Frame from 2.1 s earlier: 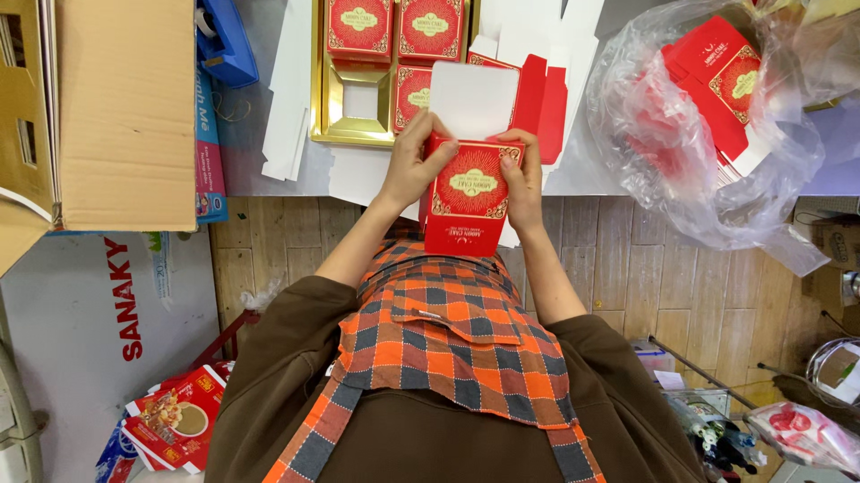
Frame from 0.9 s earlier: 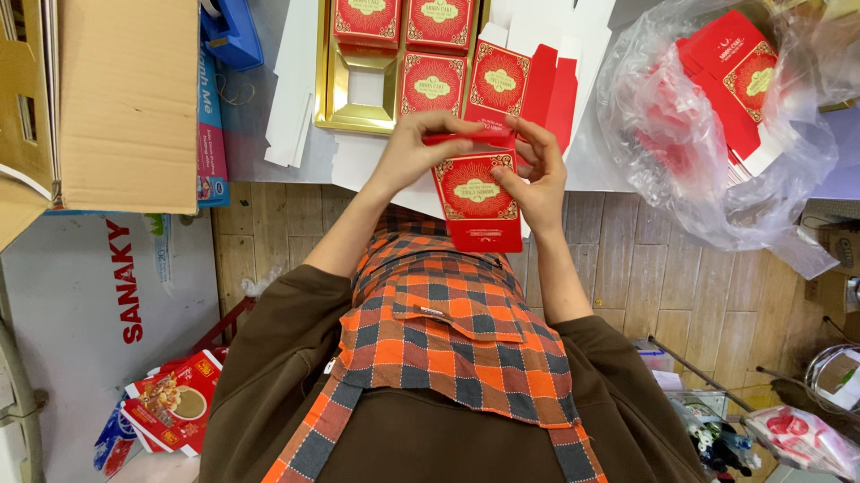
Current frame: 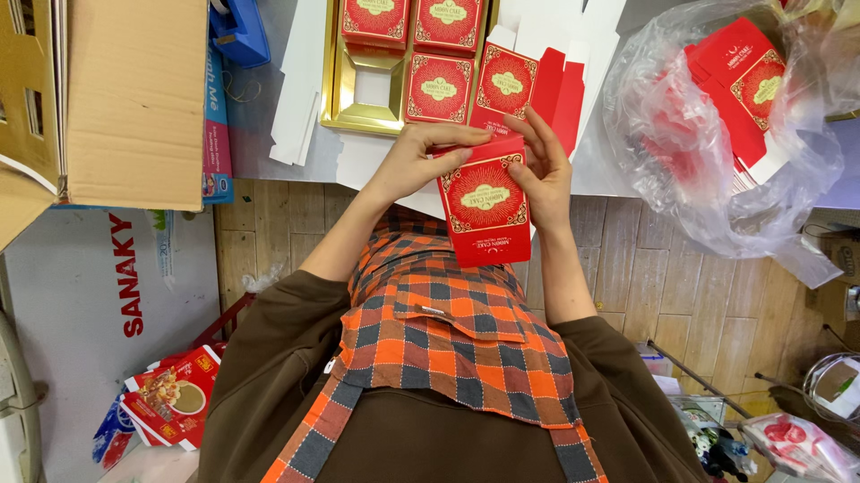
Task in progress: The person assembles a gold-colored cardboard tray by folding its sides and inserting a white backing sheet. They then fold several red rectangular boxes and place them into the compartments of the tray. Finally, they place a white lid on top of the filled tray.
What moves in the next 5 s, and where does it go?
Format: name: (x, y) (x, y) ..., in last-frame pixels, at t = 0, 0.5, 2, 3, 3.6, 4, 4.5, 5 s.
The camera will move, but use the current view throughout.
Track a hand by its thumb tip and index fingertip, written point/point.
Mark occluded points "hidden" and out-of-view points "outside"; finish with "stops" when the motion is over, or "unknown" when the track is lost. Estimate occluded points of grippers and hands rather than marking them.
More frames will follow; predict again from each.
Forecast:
red mooncake box: (484, 195) (483, 194) (493, 168) (477, 178) (475, 172) (436, 148) (388, 202) (381, 93)
left hand: (467, 150)/(485, 132) (466, 151)/(483, 134) (466, 158)/(464, 129) (472, 138)/(486, 118) (475, 171)/(482, 100) (414, 197)/(388, 70) (352, 136)/(408, 145) (363, 106)/(335, 64)
right hand: (507, 160)/(527, 108) (506, 166)/(515, 121) (517, 162)/(533, 115) (496, 164)/(532, 112) (499, 152)/(526, 108) (444, 235)/(469, 180) (425, 271)/(390, 165) (378, 109)/(387, 41)

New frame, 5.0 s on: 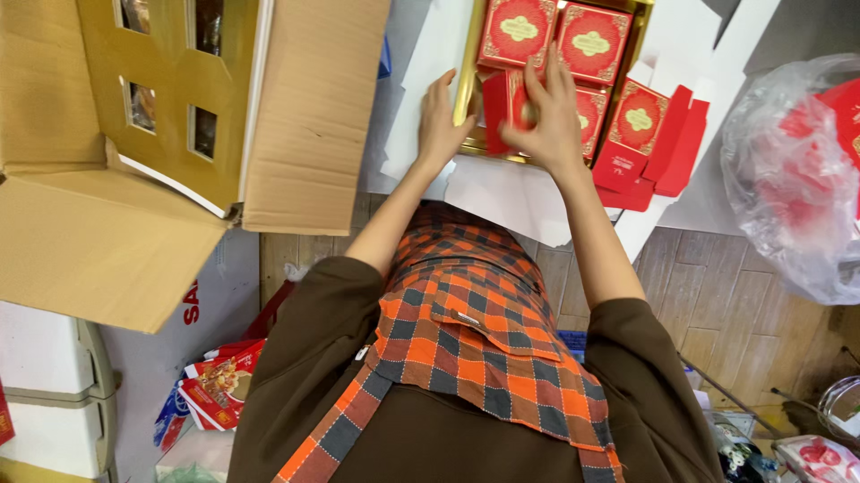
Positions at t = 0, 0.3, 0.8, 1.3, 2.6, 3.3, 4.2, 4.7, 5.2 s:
red mooncake box: (511, 113) (505, 102) (499, 103) (503, 104) (512, 102) (479, 181) (73, 357) hidden hidden
gold cardboard tray with red boxes: (548, 78) (548, 78) (548, 78) (542, 67) (565, 66) (531, 87) (12, 374) hidden hidden
left hand: (471, 116)/(452, 71) (469, 110)/(460, 64) (473, 106)/(457, 66) (467, 98)/(459, 68) (515, 109)/(478, 62) (453, 200)/(398, 161) (169, 370)/(154, 355) outside (275, 282)/(292, 264)
right hand: (504, 128)/(528, 61) (478, 110)/(504, 67) (468, 115)/(492, 72) (467, 115)/(487, 70) (564, 109)/(585, 74) (584, 167)/(633, 110) (303, 353)/(278, 298) (320, 388)/(301, 373) (276, 310)/(266, 296)

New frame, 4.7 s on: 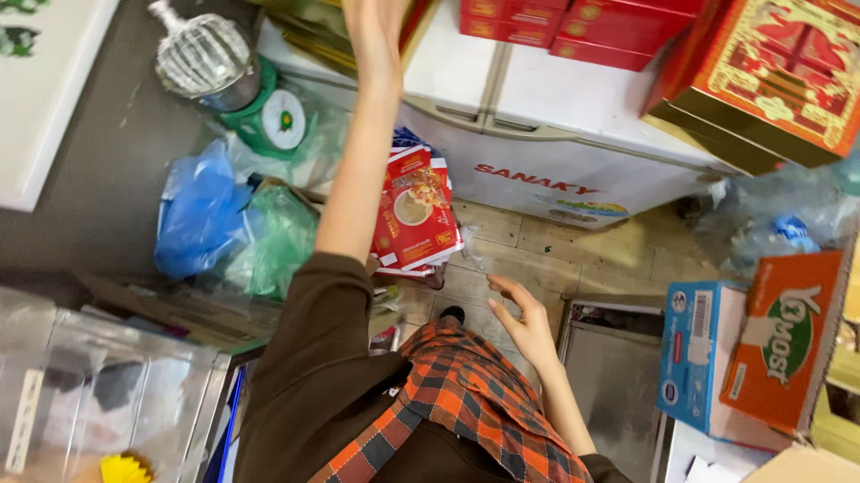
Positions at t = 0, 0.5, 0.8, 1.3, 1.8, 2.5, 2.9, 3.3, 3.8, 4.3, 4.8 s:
flat red box blanks: (795, 462) (795, 462) (795, 462) (800, 361) outside stops
white and gold cardboard sheet: (687, 365) (687, 365) (687, 365) (728, 242) (760, 316) (782, 363) (770, 338) (788, 344) (780, 335) (767, 329) (774, 334)
left hand: outside (558, 209)/(570, 212) (616, 240)/(619, 235) (606, 286)/(654, 294) (649, 350)/(677, 358) (687, 382)/(691, 378) (731, 351)/(737, 325) (730, 359)/(787, 349) (689, 346)/(742, 340) (690, 340)/(731, 338) (724, 343)/(746, 347)
right hand: (491, 302)/(492, 275) (574, 237)/(578, 220) (673, 282)/(681, 271) (710, 332)/(739, 321) (749, 396)/(798, 394) (701, 441)/(714, 411) (741, 414)/(754, 414) (696, 370)/(756, 376) (704, 368)/(759, 375) (705, 373)/(750, 372) (721, 376)/(750, 375)

